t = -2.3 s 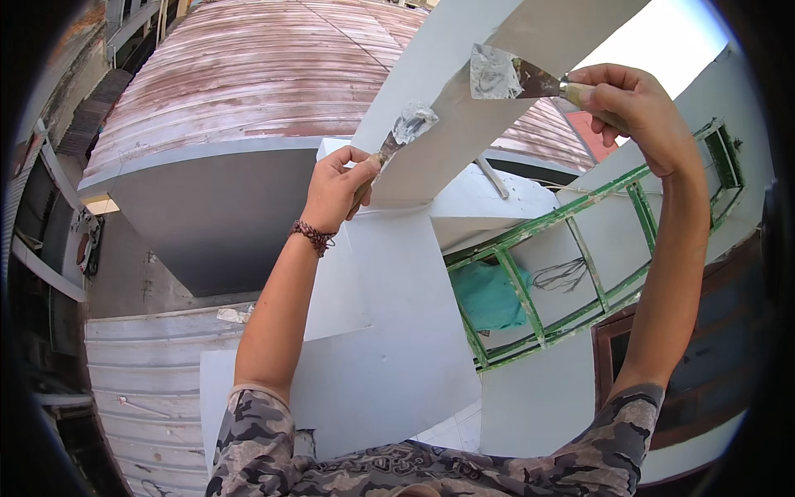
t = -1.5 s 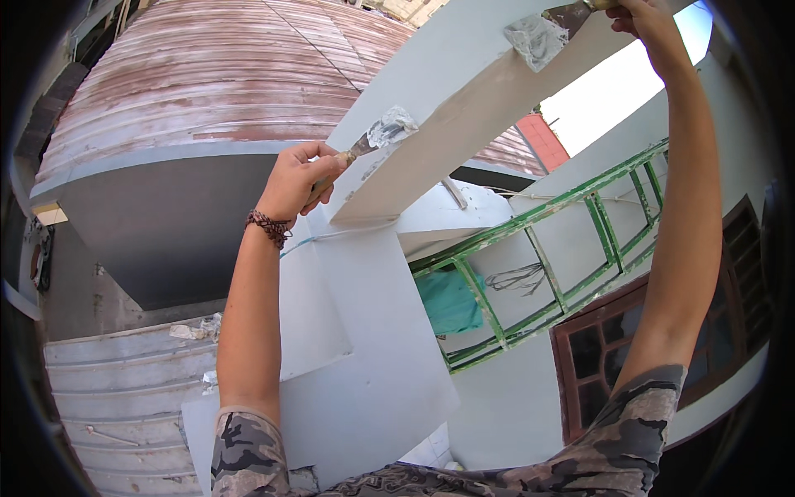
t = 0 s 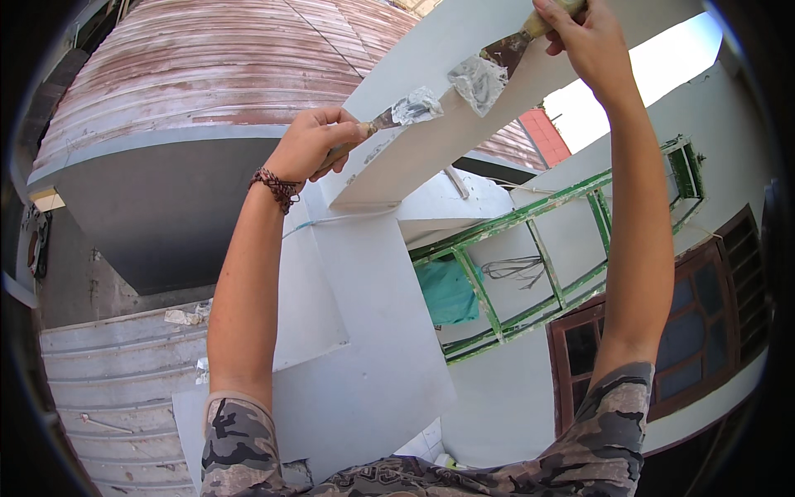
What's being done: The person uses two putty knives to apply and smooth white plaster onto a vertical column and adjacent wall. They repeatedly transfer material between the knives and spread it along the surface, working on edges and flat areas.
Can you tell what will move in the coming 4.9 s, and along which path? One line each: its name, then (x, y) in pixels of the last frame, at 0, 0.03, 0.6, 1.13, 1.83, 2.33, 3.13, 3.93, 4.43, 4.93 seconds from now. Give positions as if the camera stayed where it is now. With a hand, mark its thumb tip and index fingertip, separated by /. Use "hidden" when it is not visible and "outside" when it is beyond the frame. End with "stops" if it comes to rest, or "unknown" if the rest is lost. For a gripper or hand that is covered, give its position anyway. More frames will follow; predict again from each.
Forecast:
narrow putty knife with wooden handle: (381, 122) (381, 121) (388, 117) (321, 121) (380, 133) (354, 156) (274, 161) (214, 155) (213, 154) (234, 169)
wide putty knife with pale handle: (512, 51) (512, 50) (510, 55) (535, 143) (469, 306) (446, 262) (497, 150) (487, 150) (503, 143) (509, 182)
left hand: (363, 128)/(355, 139) (362, 128)/(354, 139) (365, 126)/(360, 135) (299, 130)/(298, 137) (366, 156)/(362, 151) (339, 183)/(334, 178) (250, 201)/(256, 187) (184, 221)/(204, 190) (181, 217)/(203, 190) (207, 233)/(222, 203)
right hand: outside outside (541, 2)/outside (588, 129)/(575, 119) (485, 320)/(474, 318) (470, 301)/(456, 280) (505, 174)/(508, 165) (492, 175)/(498, 164) (507, 169)/(511, 157) (536, 229)/(515, 211)

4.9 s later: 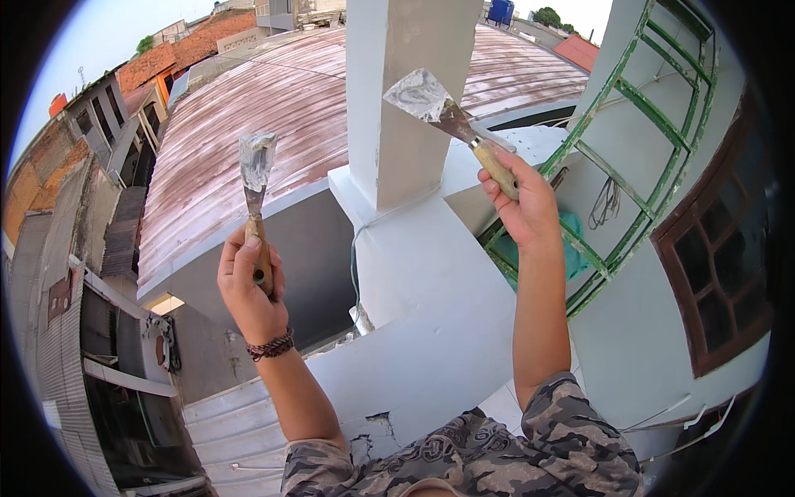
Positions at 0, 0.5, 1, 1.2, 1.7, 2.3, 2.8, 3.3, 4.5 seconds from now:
narrow putty knife with wooden handle: (255, 209) (335, 221) (310, 216) (294, 221) (268, 235) (381, 216) (326, 241) (300, 262) (282, 276)
wide putty knife with pale handle: (457, 127) (484, 151) (443, 34) (437, 30) (499, 109) (485, 93) (444, 23) (436, 24) (453, 27)
left hand: (250, 238)/(258, 226) (331, 252)/(333, 243) (307, 248)/(311, 236) (290, 254)/(297, 241) (271, 272)/(274, 255) (392, 244)/(382, 234) (349, 274)/(327, 256) (328, 301)/(307, 277) (310, 316)/(286, 289)
right hand: (502, 149)/(485, 145) (521, 177)/(498, 173) (455, 41)/(464, 35) (453, 36)/(461, 30) (530, 127)/(507, 129) (509, 115)/(494, 98) (481, 42)/(461, 26) (469, 41)/(451, 26) (488, 46)/(466, 29)

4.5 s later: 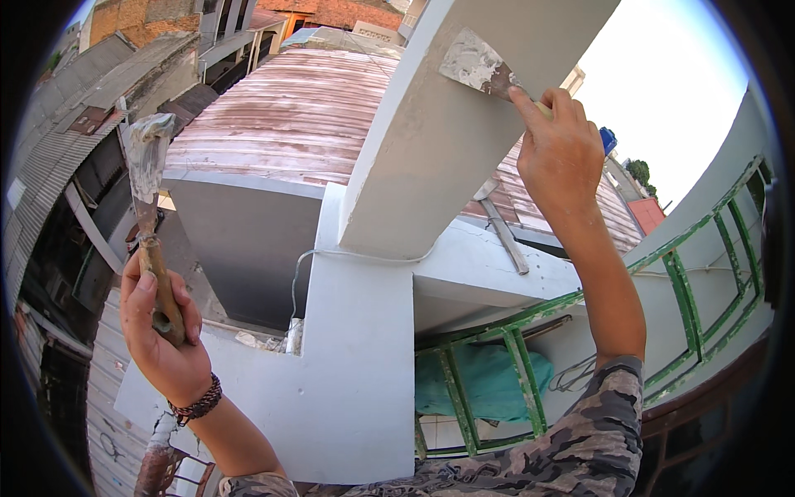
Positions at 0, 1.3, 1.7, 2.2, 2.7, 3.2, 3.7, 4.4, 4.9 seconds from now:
narrow putty knife with wooden handle: (148, 227) (147, 227) (154, 225) (169, 222) (206, 214) (238, 216) (195, 200) (177, 200) (164, 192)
wide putty knife with pale handle: (503, 83) (492, 94) (505, 87) (478, 192) (474, 117) (473, 195) (462, 69) (436, 127) (420, 169)
left hand: (136, 274)/(152, 242) (134, 275)/(154, 242) (139, 273)/(160, 239) (154, 262)/(177, 238) (191, 250)/(212, 234) (223, 248)/(242, 236) (177, 239)/(198, 223) (159, 235)/(182, 220) (148, 228)/(170, 213)
right hand: (536, 126)/(517, 91) (525, 139)/(507, 105) (536, 134)/(521, 101) (495, 233)/(496, 202) (486, 164)/(484, 128) (468, 232)/(482, 206) (458, 96)/(476, 87) (419, 152)/(441, 134) (400, 195)/(420, 177)

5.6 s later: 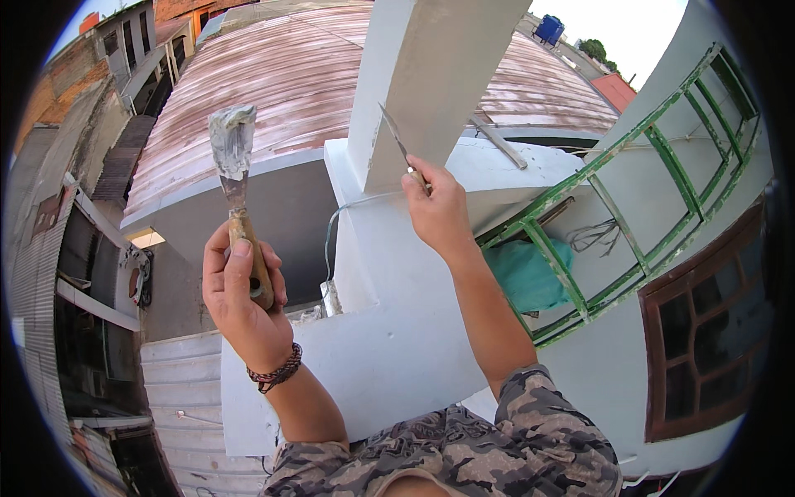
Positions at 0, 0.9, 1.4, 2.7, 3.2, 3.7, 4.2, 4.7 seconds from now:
narrow putty knife with wooden handle: (236, 204) (368, 394) (362, 430) (535, 388) (579, 397) (589, 386) (574, 384) (575, 389)
wide putty knife with pale handle: (402, 149) (436, 296) (437, 339) (566, 354) (599, 376) (608, 370) (608, 373) (611, 381)
left hand: (237, 241)/(242, 221) (350, 418)/(354, 406) (341, 456)/(349, 442) (523, 414)/(515, 402) (570, 416)/(566, 406) (581, 407)/(577, 401) (568, 405)/(561, 396) (568, 409)/(562, 401)
right hand: (410, 178)/(412, 160) (462, 318)/(443, 308) (457, 344)/(448, 332) (575, 370)/(566, 360) (599, 395)/(598, 378) (613, 389)/(601, 377) (610, 391)/(606, 380) (613, 398)/(605, 390)

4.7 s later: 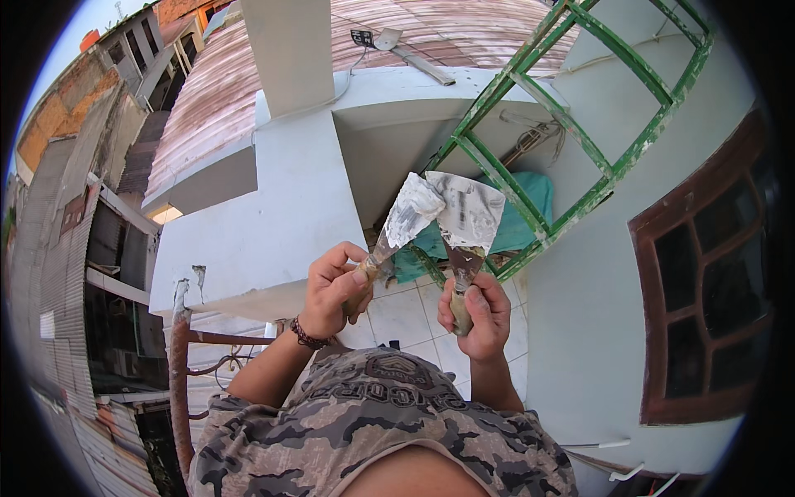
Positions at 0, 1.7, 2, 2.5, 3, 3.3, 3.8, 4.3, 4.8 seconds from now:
narrow putty knife with wooden handle: (381, 251) (368, 231) (378, 220) (380, 235) (373, 250) (378, 254) (368, 255) (352, 255) (269, 252)
wide putty knife with pale handle: (465, 261) (471, 269) (482, 278) (482, 291) (495, 268) (477, 262) (421, 245) (402, 253) (388, 198)
left hand: (360, 271)/(369, 268) (344, 256)/(349, 250) (366, 245)/(367, 233) (373, 268)/(367, 244) (376, 290)/(365, 270) (380, 291)/(369, 277) (372, 287)/(358, 274) (353, 278)/(340, 273) (273, 269)/(270, 270)
right hand: (476, 293)/(457, 275) (483, 294)/(465, 281) (499, 307)/(477, 288) (501, 332)/(486, 304) (518, 326)/(530, 296) (510, 306)/(511, 275) (461, 277)/(452, 253) (440, 259)/(439, 239) (424, 226)/(404, 208)

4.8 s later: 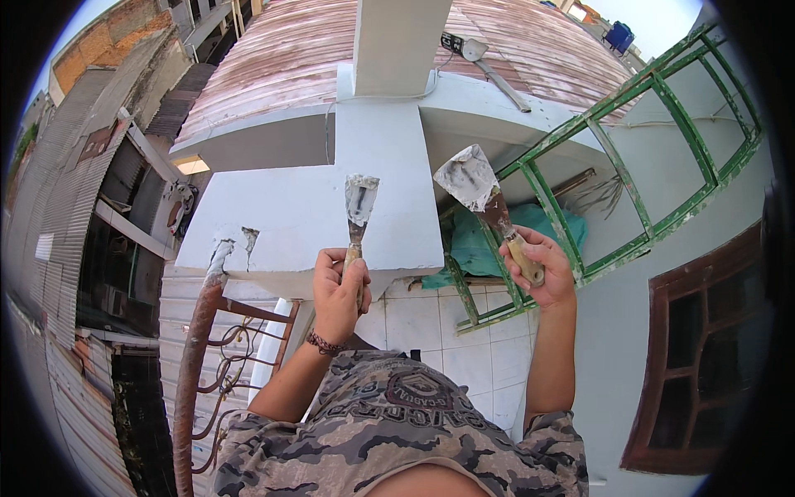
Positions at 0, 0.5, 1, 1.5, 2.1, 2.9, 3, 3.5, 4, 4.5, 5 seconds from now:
narrow putty knife with wooden handle: (356, 236) (237, 192) (224, 175) (223, 184) (218, 184) (220, 186) (219, 185) (215, 186) (213, 187) (209, 189) (221, 177)
wide putty knife with pale handle: (497, 214) (403, 76) (355, 53) (336, 35) (343, 22) (340, 22) (340, 20) (345, 23) (344, 22) (295, 63) (387, 39)
left hand: (360, 255)/(351, 255) (239, 204)/(238, 208) (224, 186)/(223, 189) (222, 195)/(222, 196) (217, 195)/(217, 196) (218, 199)/(218, 199) (217, 199)/(218, 199) (213, 199)/(214, 198) (212, 199)/(213, 200) (208, 202)/(210, 201) (219, 191)/(219, 191)
right hand: (527, 248)/(507, 226) (420, 96)/(413, 89) (341, 61)/(357, 51) (321, 38)/(327, 37) (309, 22)/(344, 26) (324, 25)/(325, 33) (321, 23)/(323, 31) (320, 27)/(329, 34) (311, 22)/(346, 26) (295, 62)/(312, 65) (380, 57)/(396, 42)

